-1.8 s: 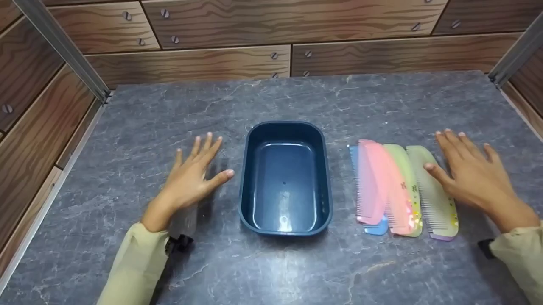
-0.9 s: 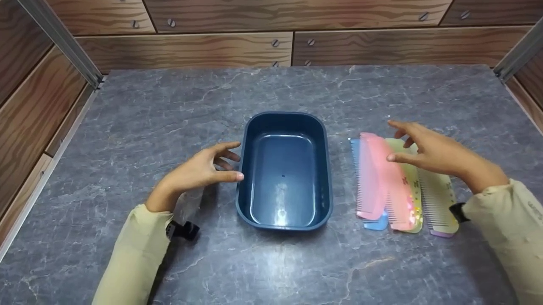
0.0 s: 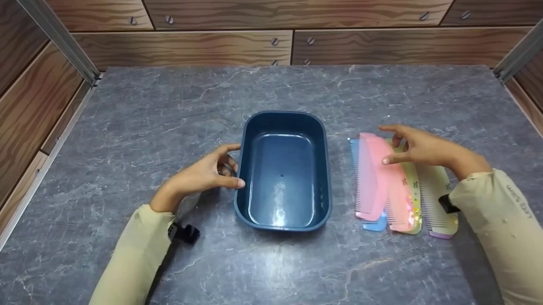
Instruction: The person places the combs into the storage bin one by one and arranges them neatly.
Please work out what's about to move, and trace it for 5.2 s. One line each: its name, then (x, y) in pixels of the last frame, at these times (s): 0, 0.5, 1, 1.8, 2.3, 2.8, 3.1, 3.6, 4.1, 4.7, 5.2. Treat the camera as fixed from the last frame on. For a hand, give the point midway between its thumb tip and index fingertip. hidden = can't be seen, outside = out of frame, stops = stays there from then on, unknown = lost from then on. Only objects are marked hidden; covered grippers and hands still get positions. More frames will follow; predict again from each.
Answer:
pink comb with flower print: (395, 184) (395, 184) (395, 183) (396, 183) (398, 186) (401, 184) (402, 181) (398, 172) (383, 159) (331, 152) (297, 161)
right hand: (384, 148) (382, 153) (382, 152) (388, 152) (391, 153) (393, 149) (396, 144) (395, 134) (385, 120) (346, 113) (316, 123)

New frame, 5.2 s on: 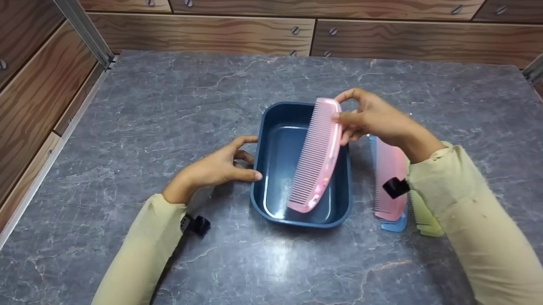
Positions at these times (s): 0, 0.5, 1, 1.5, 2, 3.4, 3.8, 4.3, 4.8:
pink comb with flower print: (316, 155) (297, 164) (289, 164) (287, 166) (286, 166) (284, 173) stops
right hand: (338, 117) (322, 126) (314, 130) (309, 138) (308, 139) (301, 145) (303, 137) (327, 120) (370, 109)

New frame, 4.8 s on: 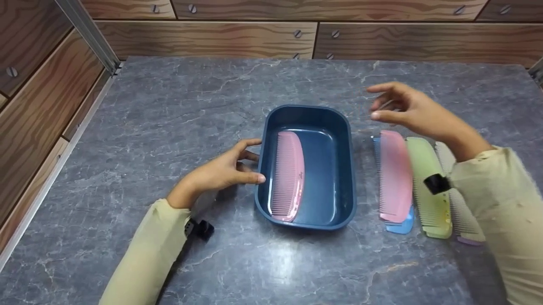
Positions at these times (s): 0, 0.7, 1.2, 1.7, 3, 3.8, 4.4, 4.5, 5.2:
right hand: (374, 110) (405, 115) (407, 127) (403, 138) (396, 147) (403, 146) (405, 138) (405, 137) (408, 131)

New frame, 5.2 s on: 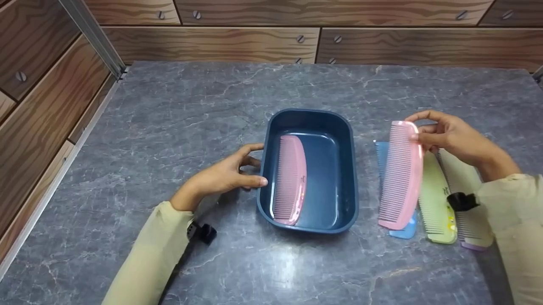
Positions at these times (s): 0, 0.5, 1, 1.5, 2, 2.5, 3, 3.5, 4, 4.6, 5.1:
plain pink comb: (403, 175) (402, 166) (381, 156) (354, 154) (339, 163) (334, 169) (333, 169) (331, 170) (321, 181) stops
right hand: (410, 135) (414, 126) (398, 111) (371, 111) (355, 122) (345, 128) (343, 129) (342, 130) (345, 126) (346, 125) (353, 122)

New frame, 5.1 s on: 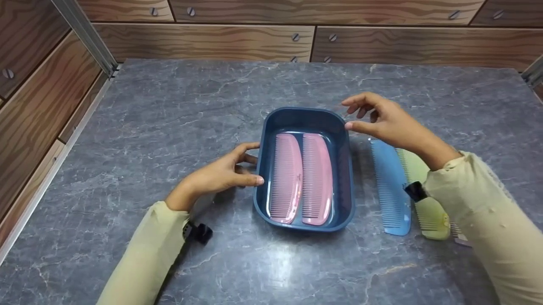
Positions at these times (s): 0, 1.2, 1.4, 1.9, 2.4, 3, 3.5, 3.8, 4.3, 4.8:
right hand: (349, 120) (390, 124) (399, 128) (409, 138) (413, 145) (411, 154) stops

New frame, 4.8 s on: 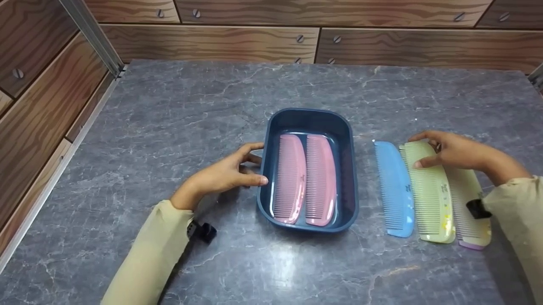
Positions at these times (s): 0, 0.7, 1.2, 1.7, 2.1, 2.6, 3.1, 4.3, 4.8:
light green comb: (431, 191) (429, 196) (432, 196) (432, 189) (429, 180) (419, 172) (387, 161) (331, 157) (311, 163)
right hand: (413, 157) (413, 158) (415, 157) (422, 146) (423, 135) (415, 125) (394, 117) (349, 118) (331, 128)

